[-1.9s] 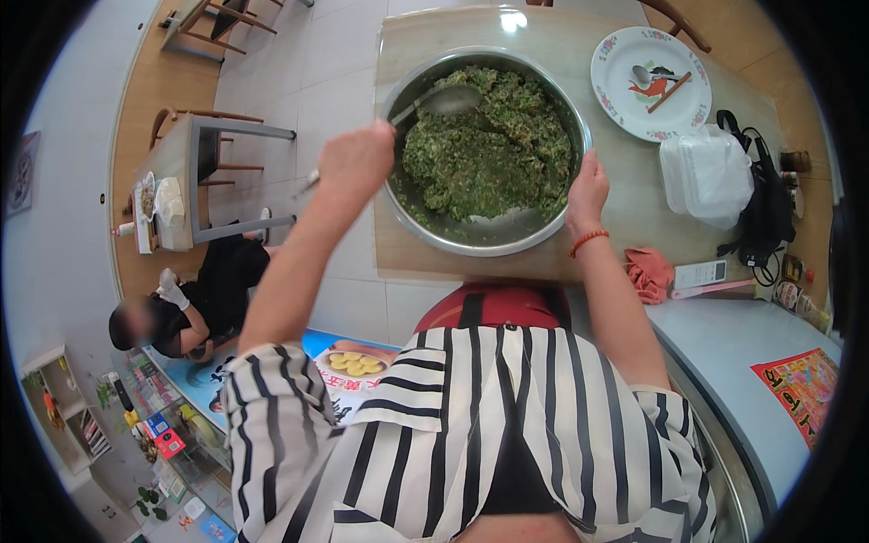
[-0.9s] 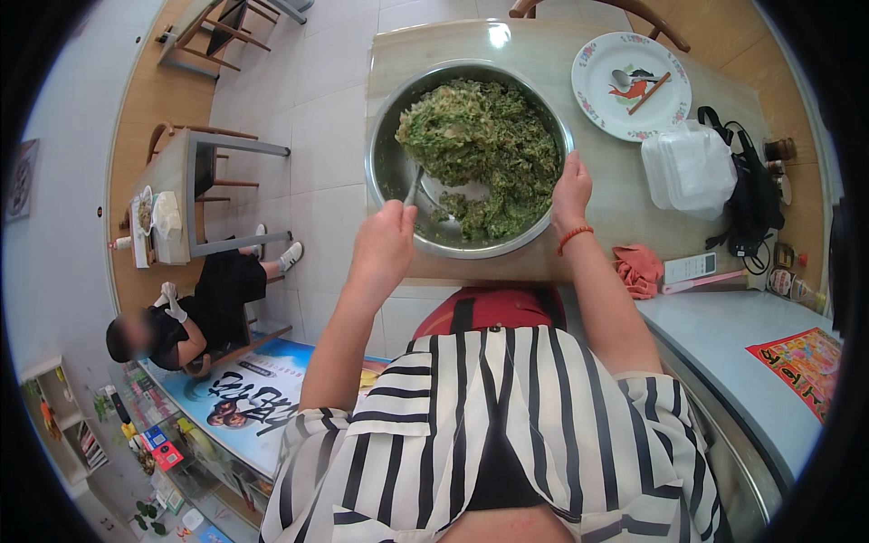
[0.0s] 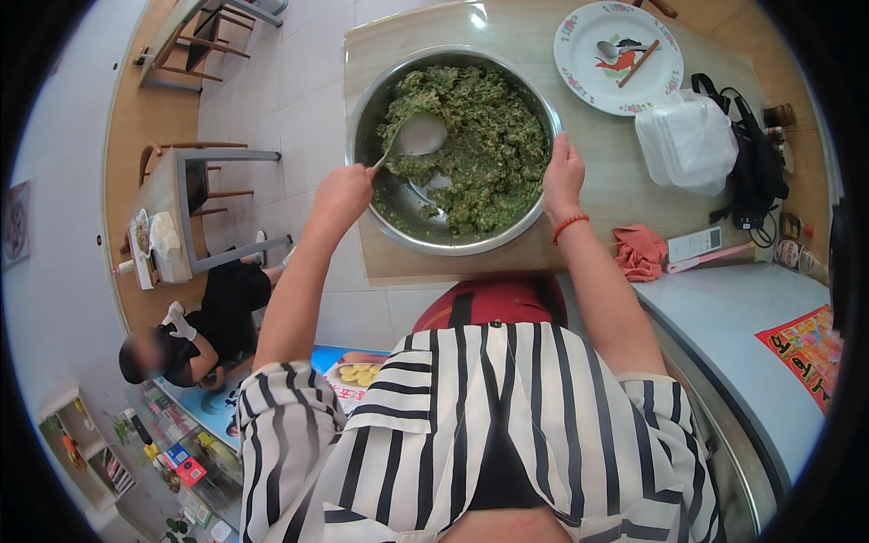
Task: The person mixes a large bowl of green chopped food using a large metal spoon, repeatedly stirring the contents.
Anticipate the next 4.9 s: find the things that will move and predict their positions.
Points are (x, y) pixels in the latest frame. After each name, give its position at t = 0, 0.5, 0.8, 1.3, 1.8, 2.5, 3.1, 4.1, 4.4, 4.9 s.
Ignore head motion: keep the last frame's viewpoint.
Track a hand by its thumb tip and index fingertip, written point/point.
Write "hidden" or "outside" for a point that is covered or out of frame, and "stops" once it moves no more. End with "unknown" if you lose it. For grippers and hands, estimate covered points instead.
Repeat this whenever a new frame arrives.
large metal spoon: (395, 145) (412, 157) (409, 181) (399, 160) (417, 151) (424, 197) (377, 172) (429, 201) (426, 183) (416, 189)
left hand: (373, 174)/(367, 186) (394, 187)/(389, 198) (408, 189)/(421, 203) (397, 180)/(403, 200) (409, 182)/(410, 191) (397, 210)/(390, 215) (363, 210)/(362, 214) (403, 249)/(400, 232) (398, 214)/(398, 219) (406, 211)/(397, 222)

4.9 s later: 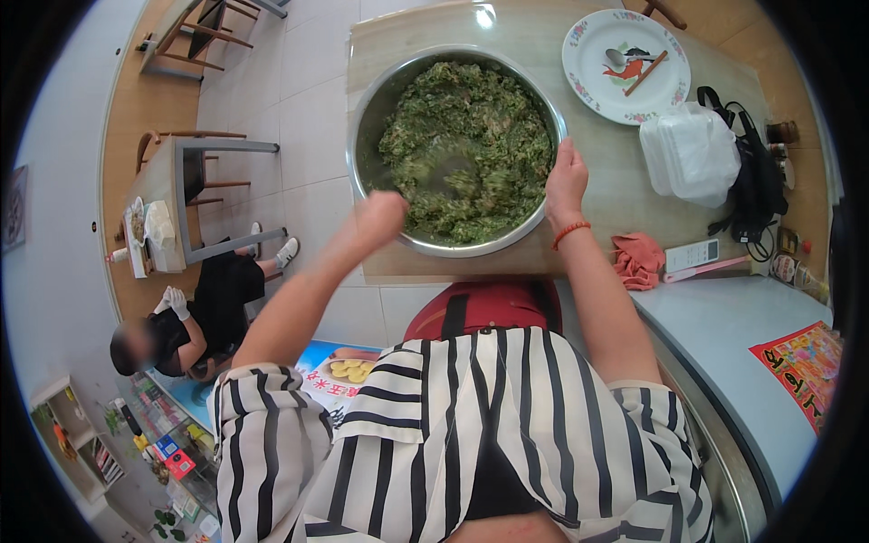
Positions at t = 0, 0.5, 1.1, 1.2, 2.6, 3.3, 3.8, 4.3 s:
large metal spoon: (417, 189) (438, 201) (394, 164) (402, 168) (472, 188) (354, 165) (359, 190) (369, 213)
left hand: (406, 210)/(396, 220) (401, 215)/(403, 223) (366, 196)/(362, 199) (367, 201)/(363, 205) (455, 238)/(452, 217) (348, 211)/(344, 205) (370, 248)/(363, 242) (389, 270)/(387, 271)
right hand: (567, 140)/(551, 152) (567, 140)/(552, 154) (567, 142)/(551, 157) (567, 142)/(551, 157) (567, 138)/(552, 156) (561, 168)/(542, 164) stops

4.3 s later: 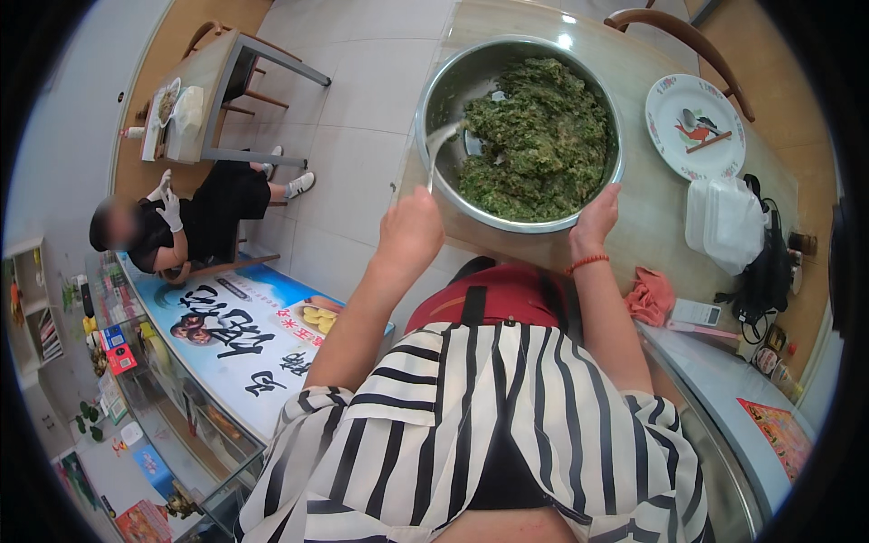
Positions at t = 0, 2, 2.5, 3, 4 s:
large metal spoon: (433, 156) (465, 148) (468, 141) (458, 154) (462, 139)
left hand: (431, 217)/(428, 218) (458, 194)/(450, 189) (464, 185)/(458, 182) (462, 190)/(454, 184) (459, 179)/(452, 174)

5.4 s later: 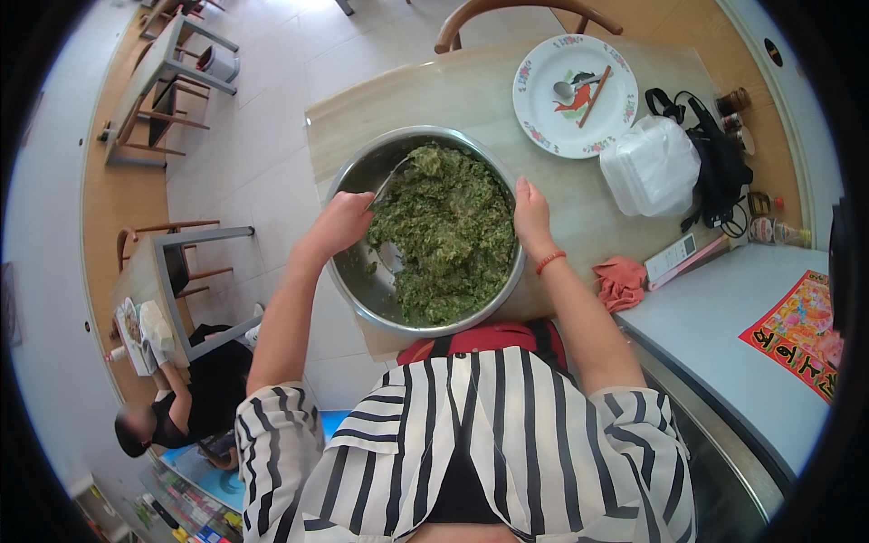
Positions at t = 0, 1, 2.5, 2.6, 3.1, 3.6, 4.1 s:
large metal spoon: (388, 179) (402, 182) (438, 196) (455, 175) (459, 194) (469, 197) (447, 179)
large steel bowl of chopped greens: (425, 229) (427, 222) (434, 211) stops
left hand: (369, 213)/(368, 216) (410, 228)/(411, 230) (430, 245)/(429, 238) (445, 234)/(445, 229) (446, 247)/(448, 236) (452, 257)/(458, 232) (411, 233)/(416, 219)
right hand: (521, 179)/(517, 195) (530, 185)/(519, 194) (544, 196)/(528, 197) stops

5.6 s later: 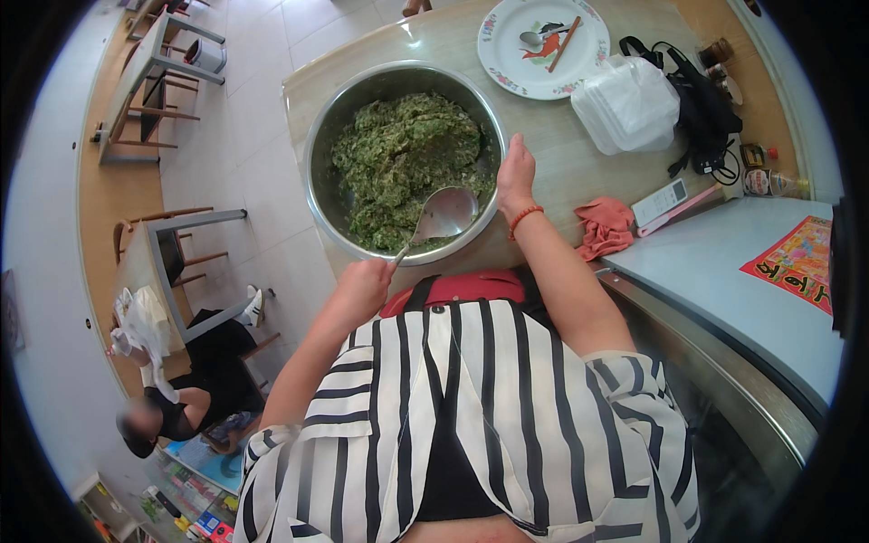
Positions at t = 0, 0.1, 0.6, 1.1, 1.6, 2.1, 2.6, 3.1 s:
large metal spoon: (420, 233) (412, 228) (428, 199) (427, 174) (410, 145) (430, 176) (389, 153) (389, 144)
left hand: (389, 264)/(382, 276) (386, 257)/(382, 266) (403, 230)/(399, 238) (406, 216)/(403, 223) (375, 182)/(369, 187) (389, 205)/(387, 201) (359, 184)/(355, 190) (362, 178)/(361, 183)

